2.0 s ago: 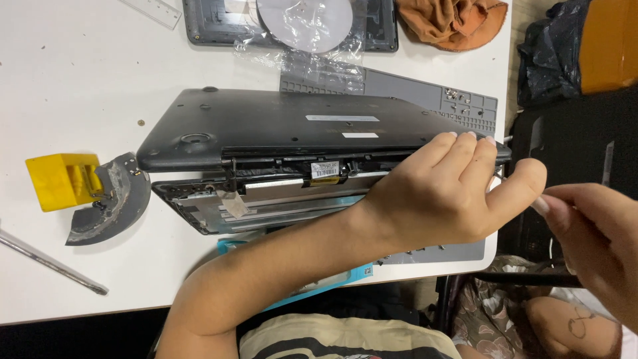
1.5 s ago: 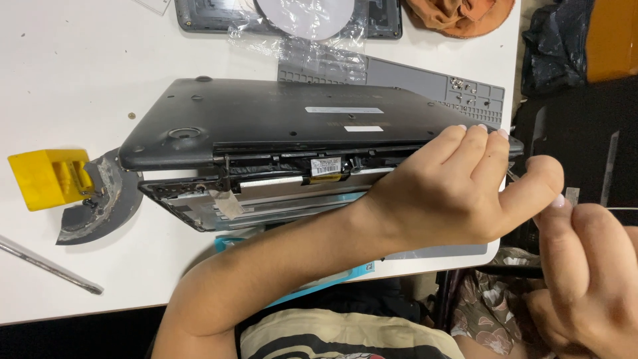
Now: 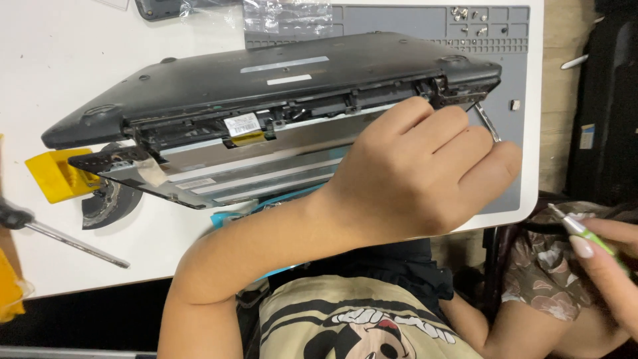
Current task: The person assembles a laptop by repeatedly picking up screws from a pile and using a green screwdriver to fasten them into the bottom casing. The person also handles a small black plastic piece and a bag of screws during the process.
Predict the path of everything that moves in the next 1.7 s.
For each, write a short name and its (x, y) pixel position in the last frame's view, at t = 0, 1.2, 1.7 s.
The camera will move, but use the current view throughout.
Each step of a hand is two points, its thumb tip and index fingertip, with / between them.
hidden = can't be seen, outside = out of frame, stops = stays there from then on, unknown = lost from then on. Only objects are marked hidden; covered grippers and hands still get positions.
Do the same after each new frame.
green screwdriver: (592, 240) (501, 226) (499, 222)
left hand: (490, 134)/(481, 163) (461, 194)/(460, 193) (475, 208)/(473, 196)
right hand: (583, 244)/(573, 222) (496, 224)/(495, 216) (497, 222)/(494, 212)

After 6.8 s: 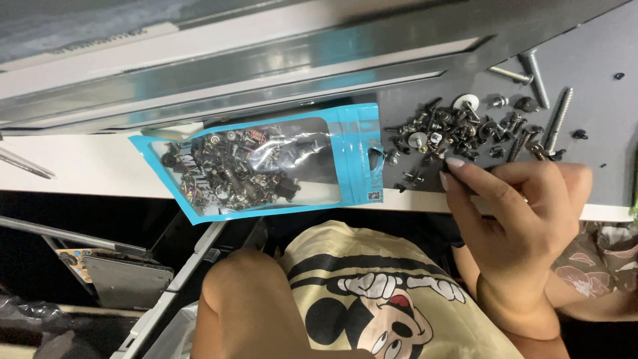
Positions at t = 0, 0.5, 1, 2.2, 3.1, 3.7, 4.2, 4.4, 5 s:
small black screw: hidden (447, 168) hidden (528, 190) stops
right hand: (455, 161)/(459, 165) (456, 160)/(464, 171) (448, 164)/(448, 170) (539, 189)/(554, 197) (542, 188)/(549, 194) (537, 182)/(536, 191) (539, 189)/(551, 195) (531, 192)/(551, 191) (520, 180)/(531, 188)

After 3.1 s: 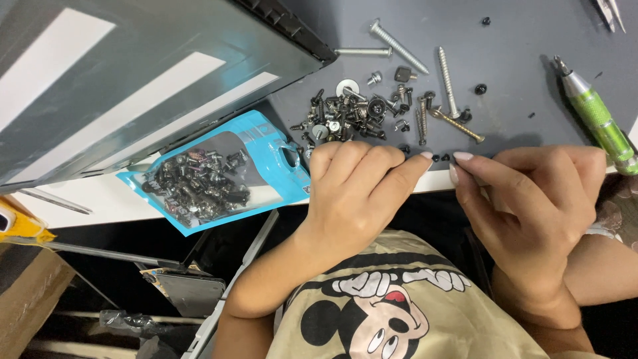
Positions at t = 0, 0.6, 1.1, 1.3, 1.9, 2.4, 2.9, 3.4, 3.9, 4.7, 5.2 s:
left hand: (419, 160)/(426, 158) (416, 162)/(427, 157) (404, 165)/(405, 170) (398, 171)/(394, 175) (365, 163)/(356, 154) (411, 168)/(417, 162) (411, 160)/(421, 156) (400, 153)/(423, 153) (419, 163)/(425, 153) (413, 165)/(429, 161) (406, 169)/(420, 166)
right hand: (462, 156)/(464, 161) (460, 150)/(456, 160) (463, 157)/(472, 161) (453, 161)/(467, 157) (447, 151)/(455, 158) (454, 155)/(467, 155) (460, 158)/(468, 156) (462, 158)/(466, 155) (458, 158)/(462, 161) (450, 158)/(457, 163) (450, 161)/(459, 164)

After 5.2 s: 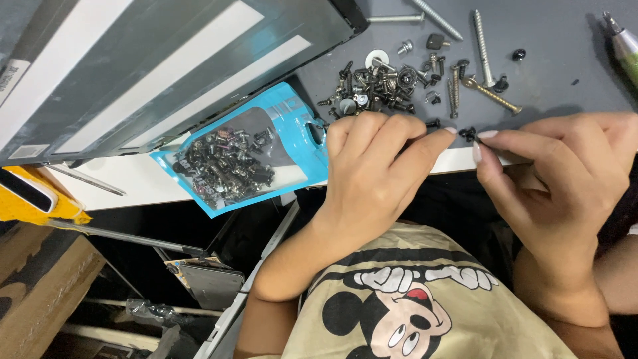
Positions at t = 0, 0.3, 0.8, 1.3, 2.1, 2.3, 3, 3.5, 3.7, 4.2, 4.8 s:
green screwdriver: (626, 52) (626, 52) (626, 52) (626, 52) (626, 52) (626, 52) outside outside (562, 205) (498, 257) (450, 282)
small black screw: (477, 139) (481, 139) (480, 129) (480, 129) (480, 129) hidden hidden hidden hidden hidden (382, 209)
left hand: (435, 137)/(450, 134) (391, 149)/(395, 147) (373, 156)/(379, 155) (375, 159)/(382, 157) (460, 144)/(466, 149) (486, 126)/(491, 132) (485, 170)/(484, 167) (286, 181)/(277, 187) (290, 191)/(280, 191) (346, 212)/(347, 187) (367, 213)/(371, 189)
right hand: (480, 135)/(490, 137) (470, 140)/(493, 138) (482, 139)/(495, 130) (495, 132)/(488, 126) (513, 172)/(632, 118) (617, 117)/outside (622, 94)/outside (629, 112)/(637, 116) (578, 210)/(580, 188) (470, 267)/(456, 234) (421, 264)/(430, 253)

